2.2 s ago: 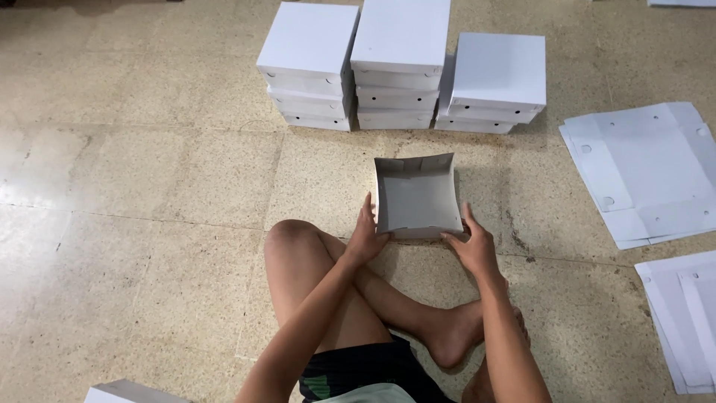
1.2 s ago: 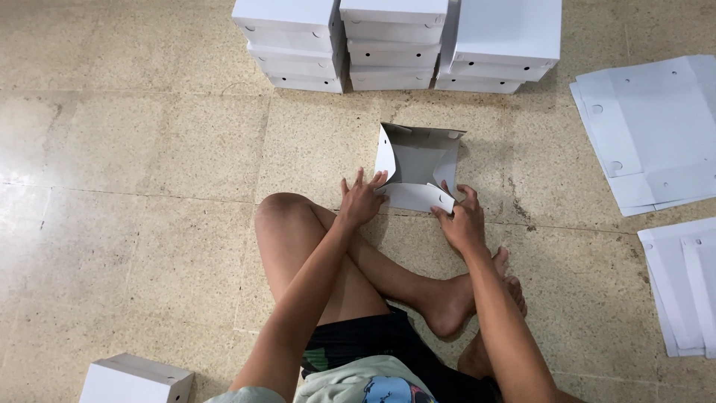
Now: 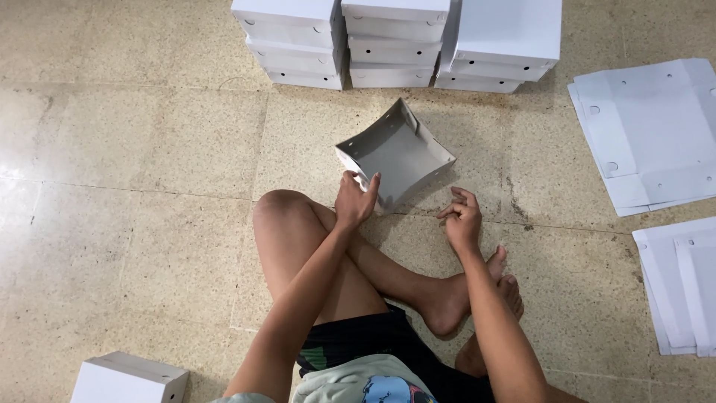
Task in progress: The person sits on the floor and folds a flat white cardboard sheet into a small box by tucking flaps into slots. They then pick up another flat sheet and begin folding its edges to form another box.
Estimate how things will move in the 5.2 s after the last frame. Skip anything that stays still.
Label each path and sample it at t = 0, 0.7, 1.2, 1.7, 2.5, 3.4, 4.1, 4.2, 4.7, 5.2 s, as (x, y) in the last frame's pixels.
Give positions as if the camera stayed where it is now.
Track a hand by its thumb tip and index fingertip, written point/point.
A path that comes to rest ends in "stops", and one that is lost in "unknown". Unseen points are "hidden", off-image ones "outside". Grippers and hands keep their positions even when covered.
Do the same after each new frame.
open white cardboard box with gray interior: (396, 154) (418, 168) (416, 163) (425, 151) (404, 148) (420, 155) (418, 164) stops
left hand: (379, 175)/(357, 176) (384, 200)/(386, 172) (384, 202)/(377, 173) (379, 181)/(366, 199) (389, 185)/(367, 169) (378, 192)/(380, 172) (386, 201)/(376, 170) (385, 199)/(379, 170) (386, 198)/(381, 170) (383, 191)/(378, 168)
right hand: (452, 214)/(439, 217) (431, 208)/(445, 182) (431, 204)/(449, 184) (440, 201)/(466, 184) (434, 209)/(469, 177) (432, 210)/(471, 179) (430, 207)/(452, 181) (434, 206)/(463, 178) (434, 204)/(451, 179) (435, 199)/(448, 178)

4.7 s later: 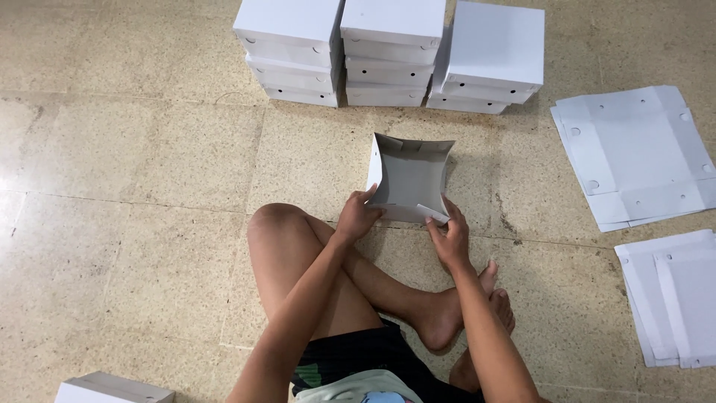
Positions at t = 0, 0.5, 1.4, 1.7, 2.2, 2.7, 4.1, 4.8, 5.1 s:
open white cardboard box with gray interior: (409, 179) (410, 178) (412, 179) (410, 181) (412, 167) (394, 182) (377, 172) (408, 183) (407, 185)
left hand: (380, 212)/(375, 185) (377, 205)/(373, 183) (390, 212)/(372, 181) (378, 213)/(378, 185) (365, 191)/(349, 178) (367, 201)/(357, 177) (371, 192)/(347, 190) (377, 211)/(376, 194) (376, 210)/(376, 196)
right hand: (428, 218)/(443, 194) (428, 213)/(441, 193) (429, 220)/(449, 194) (430, 219)/(439, 197) (427, 220)/(468, 196) (426, 230)/(453, 196) (436, 230)/(425, 237) (423, 222)/(438, 203) (424, 222)/(438, 203)

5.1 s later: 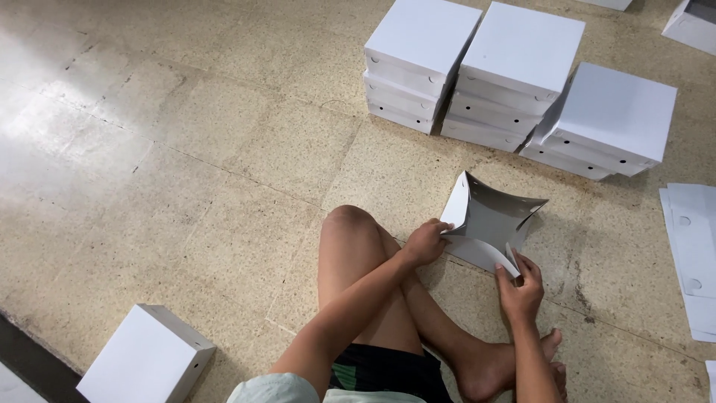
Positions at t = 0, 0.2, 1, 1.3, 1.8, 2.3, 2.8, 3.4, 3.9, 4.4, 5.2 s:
open white cardboard box with gray interior: (490, 223) (496, 212) (483, 217) (486, 213) (441, 210) (416, 184) (391, 166) (365, 168) (378, 170) stops
left hand: (447, 238)/(450, 226) (446, 227)/(431, 218) (453, 255)/(451, 212) (441, 237)/(438, 206) (460, 260)/(468, 227) (423, 226)/(417, 199) (430, 228)/(416, 201) (412, 207)/(404, 191) (434, 236)/(434, 212) (666, 355)/(699, 351) outside
right hand: (496, 264)/(515, 251) (504, 262)/(541, 255) (499, 265)/(518, 252) (501, 261)/(525, 253) (504, 269)/(495, 263) (499, 274)/(491, 266) (497, 272)/(491, 265) (496, 269)/(488, 265) (553, 287)/(544, 278) (636, 343)/(643, 351) (692, 384)/(681, 379)

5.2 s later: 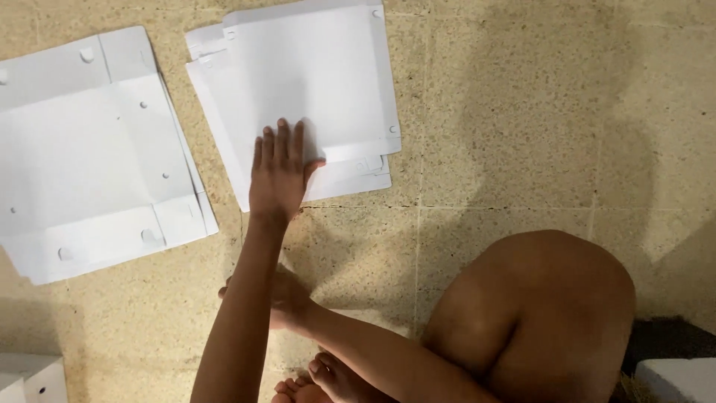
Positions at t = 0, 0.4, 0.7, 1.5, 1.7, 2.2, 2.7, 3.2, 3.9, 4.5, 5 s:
flat white cardboard lid sheet with gray back: (313, 84) (324, 100) (324, 111) outside outside outside outside outside outside outside outside
left hand: (325, 159)/(299, 122) (320, 169)/(333, 135) (316, 180)/(320, 153) outside outside outside outside outside outside outside outside
right hand: (261, 273)/(262, 273) (245, 301)/(247, 299) (235, 312)/(236, 309) (224, 346)/(218, 346) (218, 358)/(210, 359) outside outside outside outside outside outside

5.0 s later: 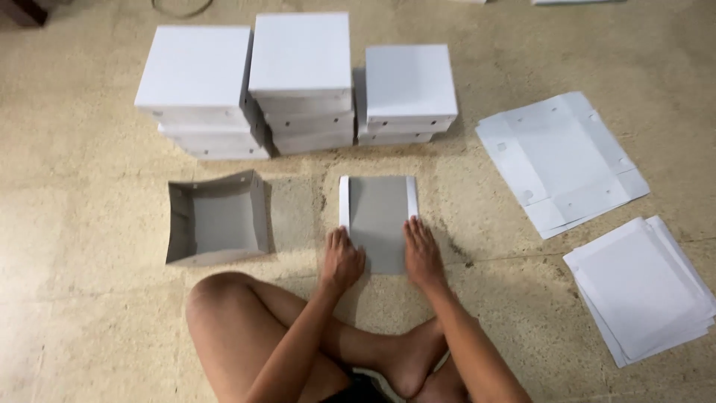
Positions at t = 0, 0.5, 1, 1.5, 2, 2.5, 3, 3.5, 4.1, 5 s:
flat white cardboard lid sheet with gray back: (379, 224) (380, 225) (379, 219) (378, 238) (380, 239) (383, 239) (386, 244) (387, 230) (391, 222) (384, 228)
left hand: (363, 248)/(350, 239) (353, 220)/(351, 197) (347, 200)/(349, 187) (344, 238)/(350, 199) (341, 253)/(349, 201) (340, 259)/(349, 240) (359, 291)/(350, 251) (351, 268)/(348, 227) (335, 261)/(346, 247) (328, 270)/(341, 262)
right hand: (410, 245)/(405, 224) (413, 208)/(407, 202) (410, 192)/(402, 186) (415, 236)/(408, 208) (409, 284)/(407, 208) (415, 276)/(416, 253) (425, 278)/(421, 254) (414, 269)/(418, 245) (432, 260)/(429, 250) (432, 278)/(430, 253)

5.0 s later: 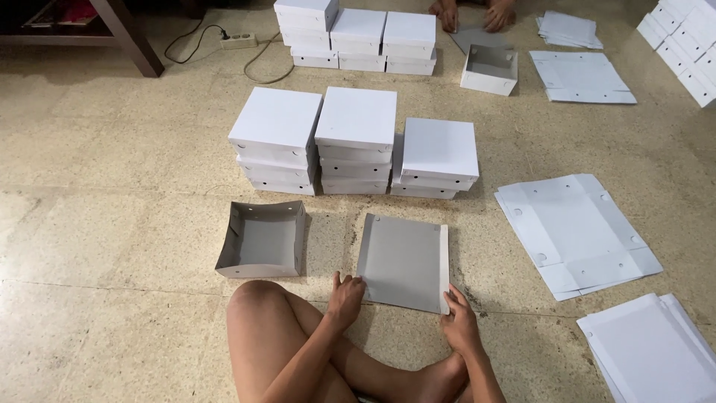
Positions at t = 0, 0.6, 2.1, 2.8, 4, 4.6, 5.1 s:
flat white cardboard lid sheet with gray back: (404, 263) (404, 262) (401, 254) (403, 251) (406, 251) (405, 256) (402, 248)
left hand: (348, 295)/(361, 290) (352, 290)/(363, 284) (361, 291)/(367, 290) (371, 295)/(371, 281) (386, 301)/(385, 273) (396, 299)/(373, 269) (372, 289)/(369, 259)
right hand: (443, 315)/(443, 292) (449, 301)/(442, 300) (439, 305)/(443, 274) (428, 306)/(420, 280) (418, 307)/(417, 281) (401, 317)/(393, 299) (420, 303)/(434, 282)

